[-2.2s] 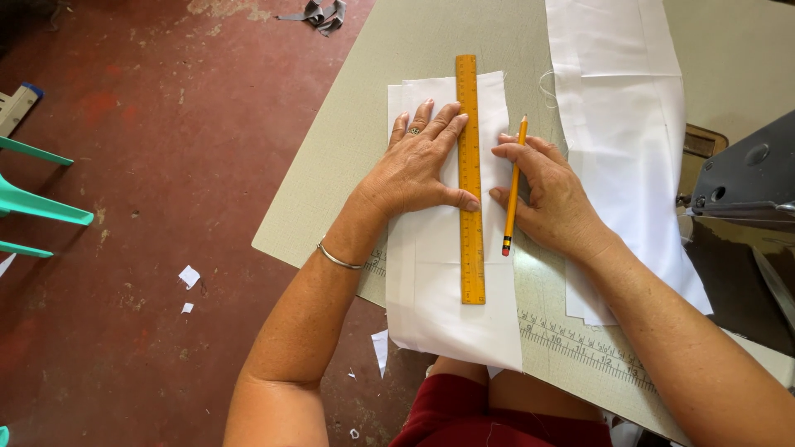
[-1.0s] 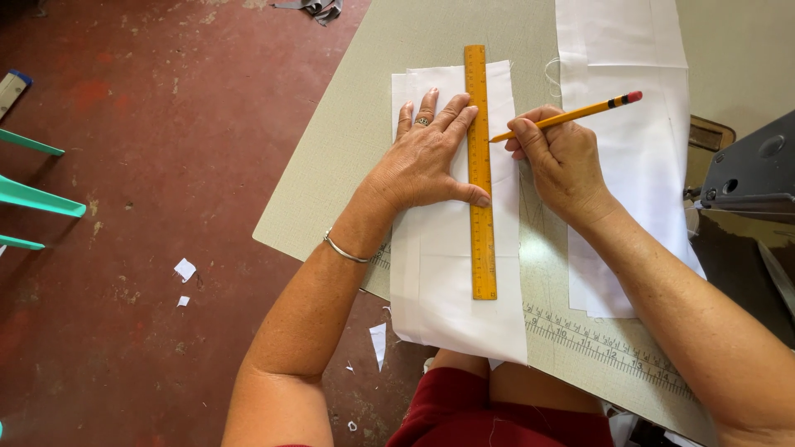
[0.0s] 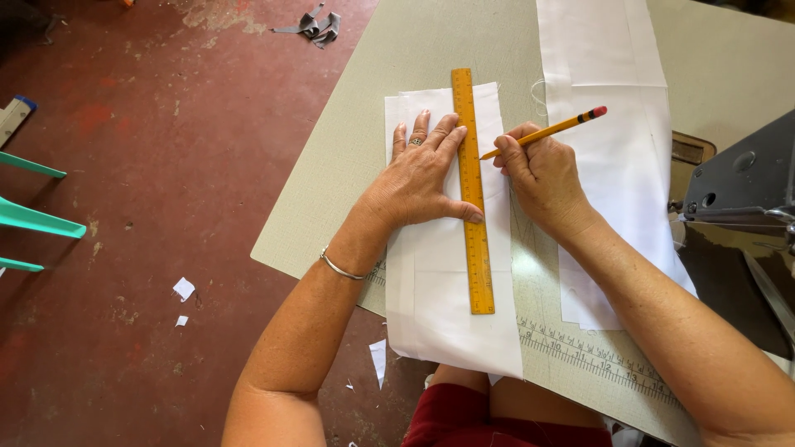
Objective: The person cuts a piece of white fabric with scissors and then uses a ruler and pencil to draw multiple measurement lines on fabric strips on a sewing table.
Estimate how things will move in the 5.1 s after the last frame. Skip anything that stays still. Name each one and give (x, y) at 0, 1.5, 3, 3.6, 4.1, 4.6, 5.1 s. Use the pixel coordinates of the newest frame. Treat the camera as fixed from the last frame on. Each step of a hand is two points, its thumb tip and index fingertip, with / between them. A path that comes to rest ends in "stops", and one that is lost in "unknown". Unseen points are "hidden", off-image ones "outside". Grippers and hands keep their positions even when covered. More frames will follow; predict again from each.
yellow-orange ruler: (472, 191) (444, 136) (408, 114) (392, 125) (357, 131) (365, 131) (361, 127)
yellow pencil with red eraser: (544, 134) (505, 171) (520, 186) (502, 198) (502, 198) (513, 182) (492, 121)
folded white fabric strip: (450, 232) (420, 224) (456, 239) (450, 236) (443, 235) stops
left hand: (486, 222)/(462, 132) (432, 96)/(450, 101) (387, 106)/(406, 111) (442, 138)/(442, 118) (402, 135)/(411, 122) (407, 135)/(415, 121) (406, 137)/(417, 119)
right hand: (504, 132)/(501, 146) (488, 187)/(490, 167) (504, 200)/(505, 186) (487, 208)/(485, 192) (485, 209)/(484, 193) (488, 191)/(490, 169) (475, 132)/(477, 124)

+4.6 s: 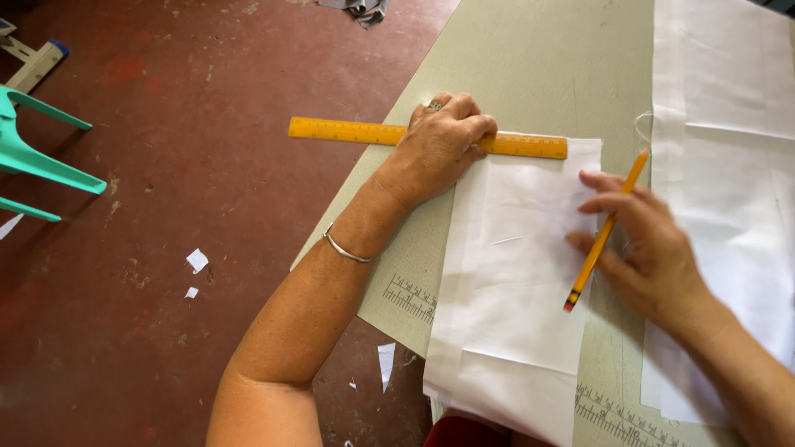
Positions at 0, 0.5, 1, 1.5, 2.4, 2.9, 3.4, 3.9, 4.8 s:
yellow-orange ruler: (427, 138) (425, 132) (426, 131) (429, 127) (427, 126) (428, 123) (430, 120) (430, 122) (411, 139)
yellow pencil with red eraser: (607, 230) (584, 150) (587, 148) (588, 148) (585, 146) (715, 99) (659, 77) (671, 62) (562, 340)
left hand: (475, 149)/(488, 135) (475, 151)/(491, 133) (471, 151)/(492, 131) (474, 155)/(493, 142) (482, 154)/(492, 146) (526, 186)/(521, 149) (551, 198)/(546, 142) (552, 205)/(545, 140) (463, 91)/(443, 73)
right hand: (572, 234)/(581, 209) (559, 158)/(566, 150) (559, 158)/(568, 147) (558, 160)/(570, 148) (555, 160)/(569, 143) (653, 93)/(623, 112) (614, 93)/(586, 126) (617, 66)/(602, 88) (534, 339)/(544, 303)

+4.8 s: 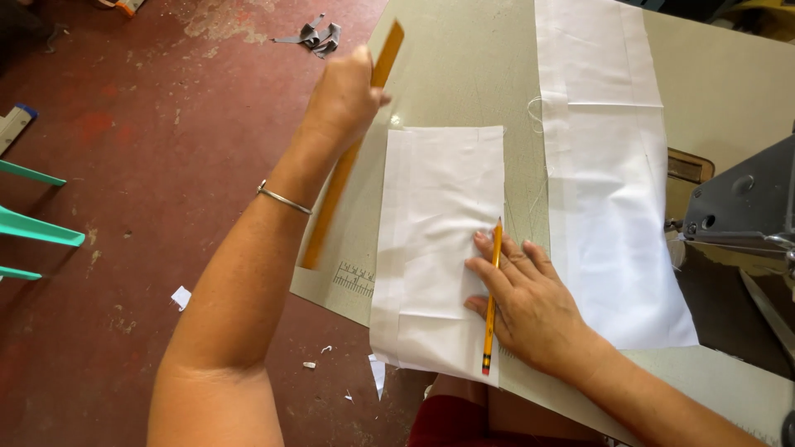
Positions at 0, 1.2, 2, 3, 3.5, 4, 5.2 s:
yellow-orange ruler: (352, 147) (464, 194) (464, 184) (472, 197) stops
yellow pencil with red eraser: (492, 296) (527, 238) (584, 225) (546, 150) (536, 129) (537, 132) (571, 70)
folded white fabric strip: (441, 252) (449, 236) stops
left hand: (388, 101)/(368, 88) (480, 206)/(468, 126) (470, 222)/(466, 122) (481, 227)/(468, 127) (480, 227)/(467, 128) (480, 227)/(466, 128) (476, 232)/(468, 126)
right hand: (470, 298)/(474, 266) (498, 233)/(496, 207) (536, 209)/(529, 205) (507, 143)/(499, 151) (500, 132)/(494, 146) (500, 136)/(496, 146) (529, 85)/(525, 84)

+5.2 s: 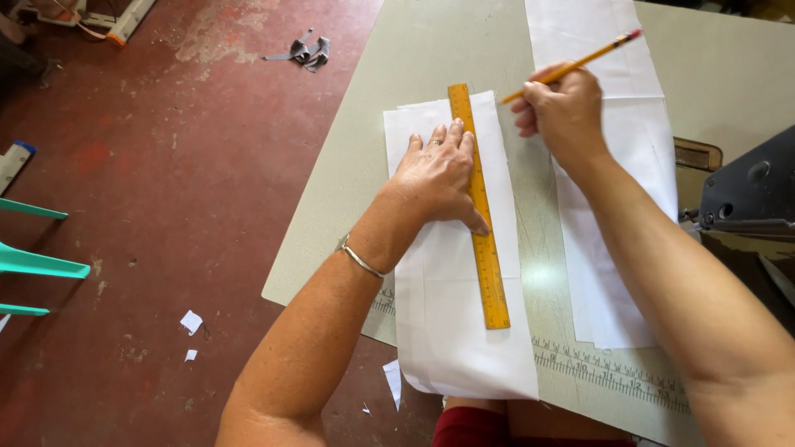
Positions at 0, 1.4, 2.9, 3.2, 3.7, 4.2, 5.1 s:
yellow-orange ruler: (478, 206) (476, 193) (466, 182) stops
yellow pencil with red eraser: (570, 68) (556, 139) (611, 249) (602, 279) (590, 286) (569, 299) (565, 301)
left hand: (487, 237)/(470, 131) (486, 233)/(470, 130) (474, 211)/(457, 110) stops
right hand: (528, 86)/(525, 85) (520, 130)/(512, 126) (529, 238)/(524, 226) (536, 271)/(525, 268) (527, 275)/(516, 268) (518, 280)/(510, 274) (516, 281)/(508, 275)

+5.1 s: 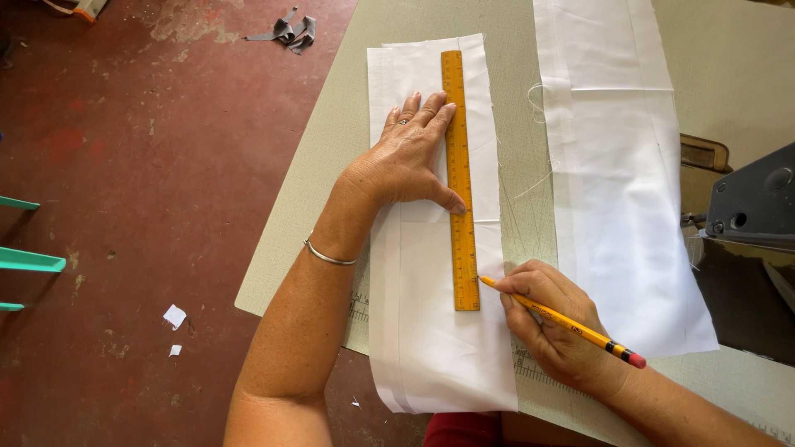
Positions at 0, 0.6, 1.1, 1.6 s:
yellow pencil with red eraser: (562, 319) (583, 135) (522, 108) (478, 125)
left hand: (464, 216)/(451, 104) (465, 220)/(452, 109) (464, 218)/(452, 116) (462, 219)/(453, 123)
right hand: (509, 296)/(500, 290) (519, 137)/(512, 133) (489, 107)/(482, 105) (466, 122)/(468, 126)

